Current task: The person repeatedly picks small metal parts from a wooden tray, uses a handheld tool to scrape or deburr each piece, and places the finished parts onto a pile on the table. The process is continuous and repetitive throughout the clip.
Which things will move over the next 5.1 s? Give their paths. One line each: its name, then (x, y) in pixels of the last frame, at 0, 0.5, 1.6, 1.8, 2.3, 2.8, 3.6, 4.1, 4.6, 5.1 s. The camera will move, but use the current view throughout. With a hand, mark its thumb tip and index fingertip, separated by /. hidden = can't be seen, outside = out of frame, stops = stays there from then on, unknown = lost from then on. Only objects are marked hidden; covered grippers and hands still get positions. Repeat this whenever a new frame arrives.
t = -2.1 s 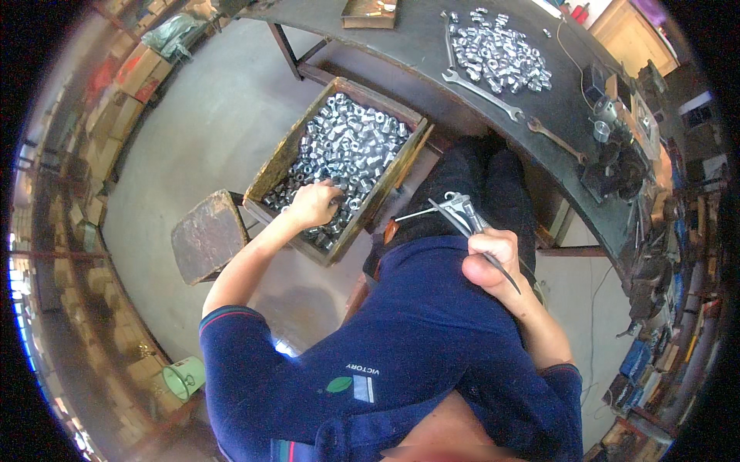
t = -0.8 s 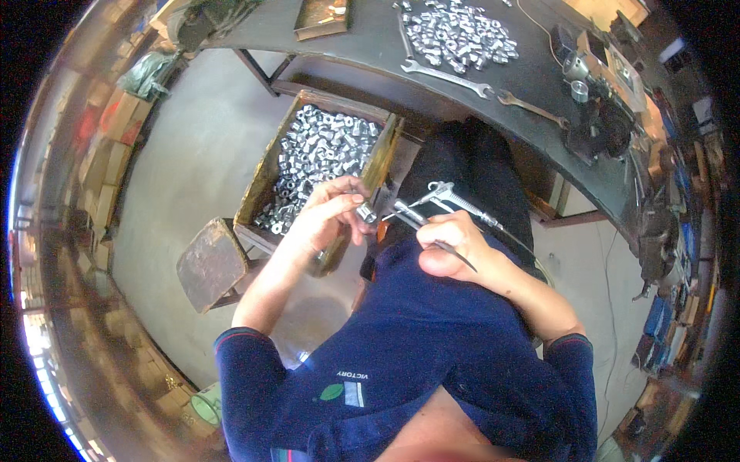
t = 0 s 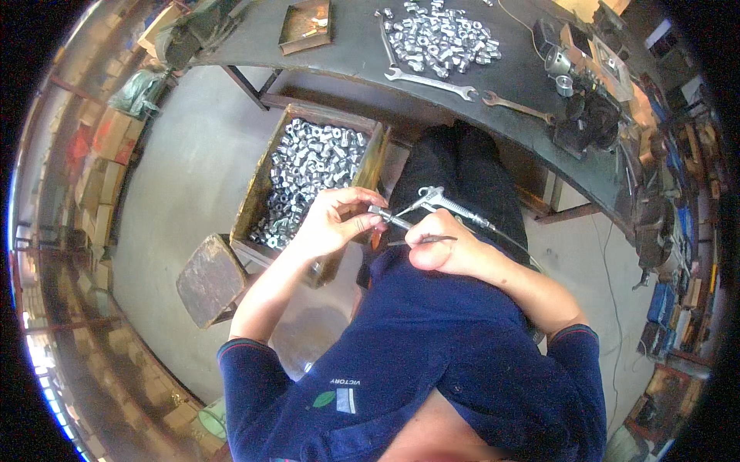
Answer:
thin metal file and cylindrical metal tool held together: (416, 233) (418, 229) (476, 209) (472, 209) (460, 223) (453, 223) (439, 232) (413, 236) (410, 237) (415, 232)
small silver metal fitting: (375, 211) (372, 198) (406, 73) hidden hidden hidden hidden hidden hidden hidden
small silver metal fitting: hidden hidden hidden hidden hidden hidden (309, 209) (359, 217) (375, 219) (373, 205)
left hand: (378, 218)/(383, 204) (373, 204)/(377, 184) (413, 89)/(404, 67) (413, 35)/(403, 18) (305, 228)/(303, 207) (332, 230)/(329, 208) (298, 201)/(308, 198) (348, 191)/(364, 208) (379, 211)/(378, 209) (381, 212)/(380, 197)
right hand: (416, 257)/(428, 250) (421, 252)/(433, 245) (463, 231)/(479, 234) (462, 231)/(478, 233) (453, 246)/(467, 242) (444, 251)/(460, 244) (425, 260)/(443, 251) (412, 262)/(426, 253) (413, 261)/(420, 254) (417, 256)/(428, 249)

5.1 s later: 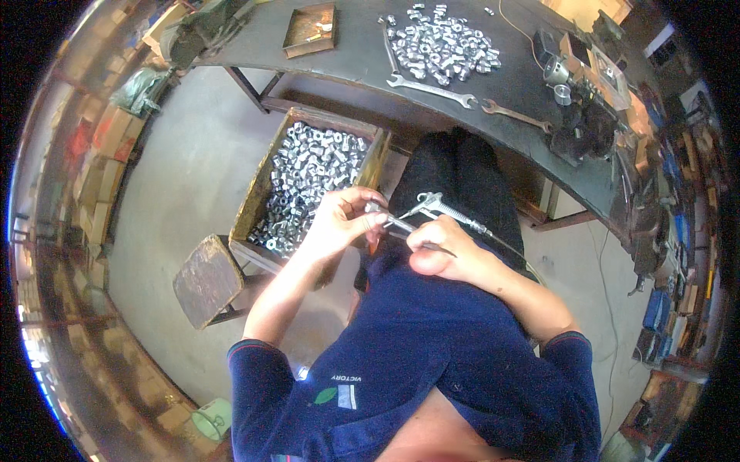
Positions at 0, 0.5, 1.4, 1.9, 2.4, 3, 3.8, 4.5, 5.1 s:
thin metal file and cylindrical metal tool held together: (414, 236) (438, 239) (443, 231) (440, 211) (467, 219) (443, 227) (414, 239) (412, 240) (435, 237)
small silver metal fitting: (373, 209) (364, 214) (359, 200) (391, 165) hidden hidden hidden hidden hidden
small silver metal fitting: hidden hidden hidden hidden hidden hidden (365, 220) (377, 216) (365, 205)
left hand: (381, 216)/(381, 201) (368, 219)/(369, 202) (365, 205)/(361, 188) (398, 168)/(400, 154) (378, 77)/(374, 62) (324, 231)/(320, 221) (353, 201)/(372, 219) (387, 224)/(387, 212) (373, 210)/(371, 191)
right hand: (416, 259)/(427, 253) (433, 268)/(450, 262) (434, 258)/(447, 252) (434, 235)/(450, 233) (457, 237)/(472, 239) (436, 252)/(449, 246) (410, 265)/(420, 255) (415, 262)/(424, 256) (426, 265)/(445, 258)

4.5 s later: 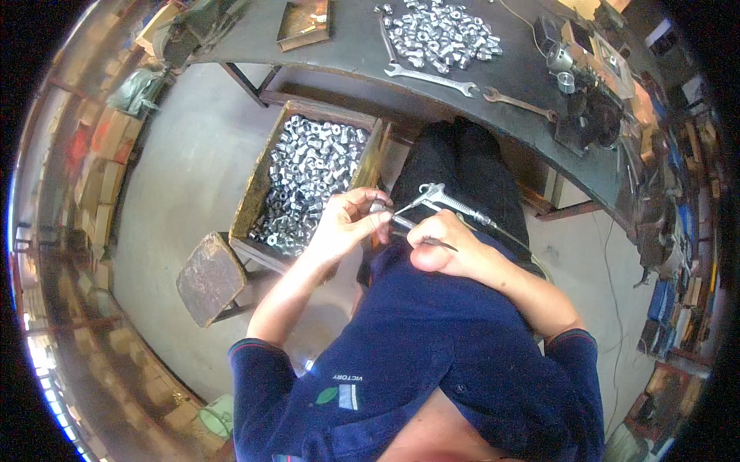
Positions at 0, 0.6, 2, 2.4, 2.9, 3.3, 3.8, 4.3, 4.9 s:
thin metal file and cylindrical metal tool held together: (414, 233) (437, 231) (448, 220) (447, 227) (440, 230) (415, 235) (409, 239) (452, 235) (415, 213)
small silver metal fitting: (378, 209) (366, 198) hidden hidden hidden hidden hidden hidden hidden
small silver metal fitting: hidden hidden hidden (316, 206) (310, 207) (366, 215) (372, 219) (354, 190) (380, 199)
left hand: (388, 217)/(388, 205) (374, 203)/(372, 183) (314, 216)/(312, 200) (317, 214)/(312, 203) (316, 210)/(311, 211) (352, 203)/(373, 208) (374, 217)/(375, 207) (362, 201)/(361, 182) (387, 203)/(392, 183)
right hand: (418, 256)/(426, 249) (429, 260)/(448, 253) (439, 245)/(454, 240) (435, 254)/(453, 246) (430, 257)/(447, 249) (412, 263)/(425, 251) (408, 264)/(419, 259) (444, 264)/(460, 256) (410, 241)/(426, 236)

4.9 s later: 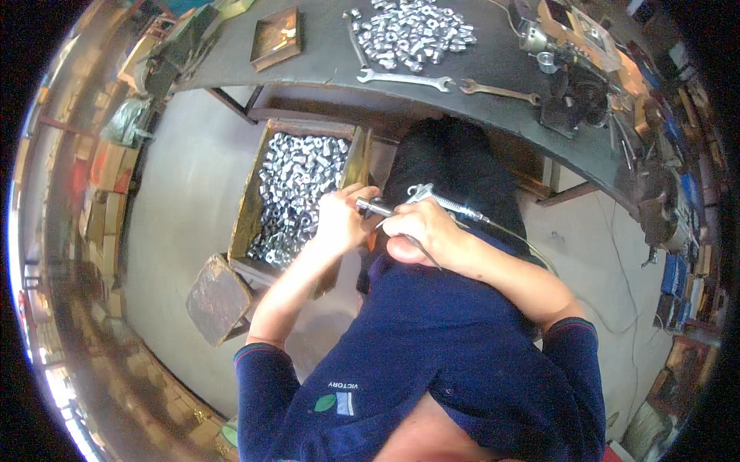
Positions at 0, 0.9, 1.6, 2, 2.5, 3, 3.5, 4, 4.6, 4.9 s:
thin metal file and cylindrical metal tool held together: (395, 221) (440, 227) (425, 230) (419, 238) (401, 242) (401, 244) (425, 244) (422, 240) (434, 215) (449, 211)
small silver metal fitting: hidden hidden (311, 238) (310, 232) (350, 225) (354, 224) (346, 202) (346, 201) (374, 144) hidden
left hand: (372, 212)/(374, 191) (292, 208)/(291, 190) (309, 250)/(311, 235) (304, 236)/(310, 226) (334, 209)/(356, 227) (360, 224)/(360, 211) (351, 202)/(347, 191) (354, 202)/(349, 188) (379, 150)/(375, 130) (381, 34)/(368, 16)
right hand: (394, 248)/(409, 242) (432, 252)/(448, 245) (418, 263)/(436, 251) (410, 267)/(431, 257) (399, 270)/(413, 257) (409, 266)/(426, 258) (416, 289)/(443, 267) (418, 273)/(437, 263) (428, 242)/(448, 240) (440, 239)/(462, 235)

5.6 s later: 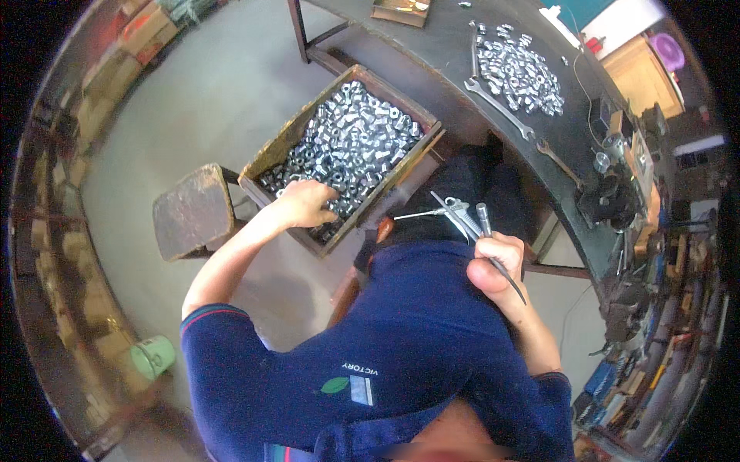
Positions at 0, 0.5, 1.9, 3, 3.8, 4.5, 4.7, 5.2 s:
thin metal file and cylindrical metal tool held together: (484, 241) (473, 247) (455, 239) (458, 214) (501, 242) (484, 240) (487, 241) (470, 236)
small silver metal fitting: hidden (334, 195) (428, 201) (426, 184) hidden hidden hidden hidden
small silver metal fitting: hidden hidden hidden hidden hidden hidden (331, 193) (316, 189)
left hand: (331, 217)/(332, 199) (332, 206)/(332, 191) (437, 212)/(437, 202) (439, 193)/(447, 177) (354, 140)/(358, 126) (326, 198)/(331, 186) (326, 201)/(328, 190) (314, 195)/(314, 187)
right hand: (471, 262)/(485, 262) (452, 270)/(472, 268) (449, 260)/(461, 259) (446, 231)/(462, 232) (486, 260)/(503, 263) (471, 261)/(485, 261) (472, 262)/(488, 262) (459, 264)/(472, 265)

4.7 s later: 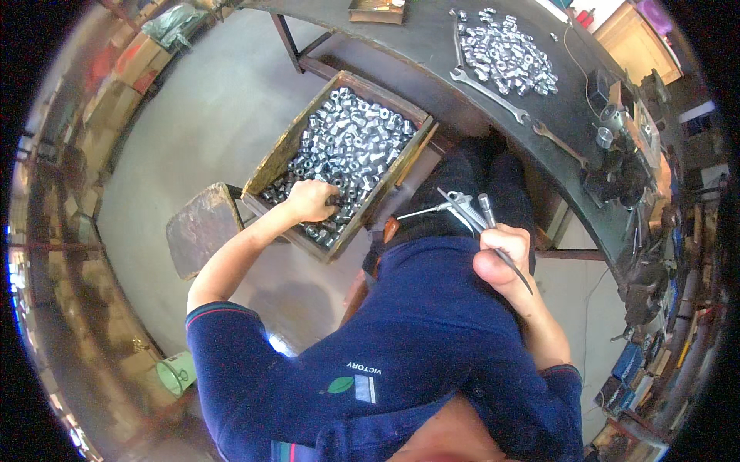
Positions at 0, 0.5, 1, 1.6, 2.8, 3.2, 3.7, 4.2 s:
thin metal file and cylindrical metal tool held together: (488, 234) (470, 231) (460, 229) (452, 239) (493, 252) (449, 214) (507, 222) (493, 233)
small silver metal fitting: (335, 200) (321, 197) (318, 190) (405, 202) (397, 175) (416, 190) hidden hidden
left hand: (331, 208)/(332, 197) (320, 204)/(318, 196) (322, 184)/(322, 175) (392, 182)/(412, 200) (401, 186)/(400, 165) (426, 197)/(432, 178) (505, 44)/(493, 16) (321, 187)/(329, 168)
right hand: (474, 258)/(491, 256) (461, 260)/(475, 260) (451, 256)/(464, 253) (442, 265)/(459, 256) (484, 285)/(502, 279) (441, 235)/(455, 235) (494, 241)/(512, 248) (482, 252)/(497, 253)

